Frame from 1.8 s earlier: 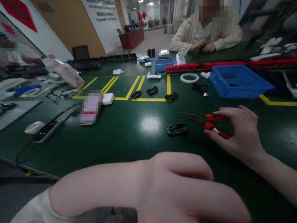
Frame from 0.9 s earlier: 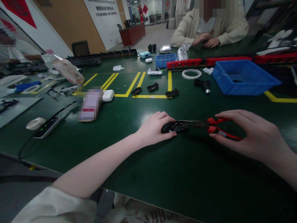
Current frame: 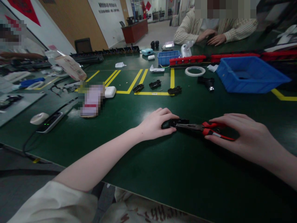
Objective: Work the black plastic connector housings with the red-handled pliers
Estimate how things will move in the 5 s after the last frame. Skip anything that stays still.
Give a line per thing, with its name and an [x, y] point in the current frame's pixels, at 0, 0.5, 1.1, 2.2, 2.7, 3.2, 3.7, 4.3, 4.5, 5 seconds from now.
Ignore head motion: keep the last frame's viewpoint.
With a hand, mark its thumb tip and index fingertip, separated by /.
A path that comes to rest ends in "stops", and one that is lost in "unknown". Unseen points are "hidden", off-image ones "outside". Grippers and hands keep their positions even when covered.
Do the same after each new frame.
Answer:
red-handled needle-nose pliers: [204, 128] [203, 127] [199, 131] [198, 130] [198, 128] [197, 128] [199, 129] stops
black plastic connector housing: [175, 123] [177, 124] [173, 130] [176, 126] [174, 126] stops
left hand: [175, 130]/[180, 119] [176, 131]/[184, 120] [176, 136]/[186, 123] [171, 133]/[176, 129] [173, 132]/[176, 128] [173, 132]/[175, 128] [174, 129]/[174, 130] [175, 132]/[175, 130] [175, 134]/[174, 130] [173, 134]/[176, 128]
right hand: [209, 136]/[210, 123] [207, 138]/[209, 124] [202, 139]/[204, 126] [201, 136]/[204, 125] [200, 135]/[202, 124] [200, 135]/[202, 125] [201, 136]/[202, 126] [202, 137]/[203, 124] [201, 137]/[203, 126] [202, 136]/[203, 126]

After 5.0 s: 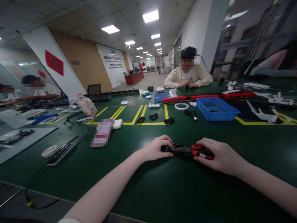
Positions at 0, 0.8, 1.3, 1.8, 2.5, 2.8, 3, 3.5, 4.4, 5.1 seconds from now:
left hand: [173, 157]/[174, 151] [173, 155]/[177, 145] [172, 155]/[178, 145] [172, 155]/[177, 146] [171, 155]/[172, 150] [172, 155]/[172, 150] [172, 155]/[173, 151] [172, 155]/[173, 152] [173, 155]/[173, 152] [172, 156]/[176, 143]

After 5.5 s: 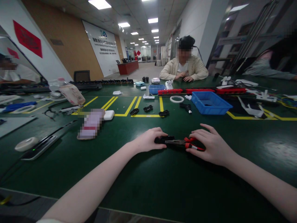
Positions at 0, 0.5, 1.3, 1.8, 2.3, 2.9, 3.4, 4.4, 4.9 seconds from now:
red-handled needle-nose pliers: [186, 143] [186, 144] [186, 144] [186, 143] [187, 143] [187, 143] [190, 136] stops
left hand: [166, 148]/[170, 138] [166, 148]/[170, 138] [166, 148]/[170, 139] [166, 148]/[171, 138] [166, 148]/[171, 138] [165, 147]/[170, 137] [164, 147]/[166, 145] [166, 145]/[167, 142] [166, 148]/[168, 141]
right hand: [188, 149]/[188, 139] [189, 149]/[188, 139] [188, 150]/[188, 140] [189, 149]/[189, 139] [190, 150]/[189, 140] [191, 148]/[190, 137] [190, 141]/[193, 133] unknown

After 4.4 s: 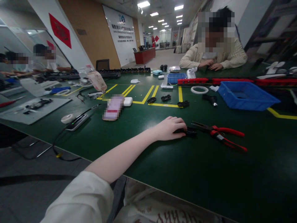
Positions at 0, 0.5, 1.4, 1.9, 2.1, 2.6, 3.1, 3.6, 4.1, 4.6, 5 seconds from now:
red-handled needle-nose pliers: [213, 131] [213, 131] [218, 130] [215, 126] [215, 125] [212, 134] [210, 135] [210, 135] [209, 136] [207, 137] [205, 136]
black plastic connector housing: [187, 131] [185, 131] [183, 130] [183, 132] [183, 132] [182, 133] stops
left hand: [185, 136]/[186, 133] [184, 138]/[187, 132] [184, 141]/[184, 128] [189, 143]/[193, 125] [189, 144]/[193, 127] [187, 146]/[191, 126] [187, 145]/[191, 127] [187, 145]/[191, 126] [187, 146]/[191, 127] [190, 147]/[191, 126] [187, 142]/[187, 127]

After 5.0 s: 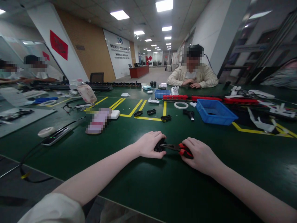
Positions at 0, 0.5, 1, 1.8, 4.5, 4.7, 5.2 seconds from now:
left hand: [165, 155]/[166, 140] [166, 160]/[166, 140] [166, 160]/[165, 142] [166, 161]/[167, 140] [170, 222]/[179, 207] [167, 152]/[166, 130] [161, 148]/[167, 136]

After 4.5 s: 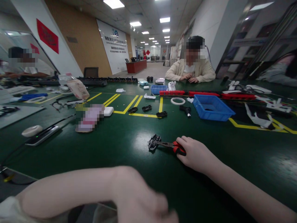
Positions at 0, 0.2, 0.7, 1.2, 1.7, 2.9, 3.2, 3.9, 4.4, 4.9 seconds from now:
left hand: outside/[171, 209] [161, 151]/[161, 128] [156, 146]/[162, 134] [156, 147]/[161, 135] [155, 148]/[158, 140] [156, 147]/[159, 142] [156, 147]/[156, 144] stops
right hand: [179, 153]/[175, 145] [179, 153]/[175, 145] [173, 154]/[177, 144] [172, 152]/[177, 143] [176, 150]/[179, 138] [173, 152]/[177, 142] stops

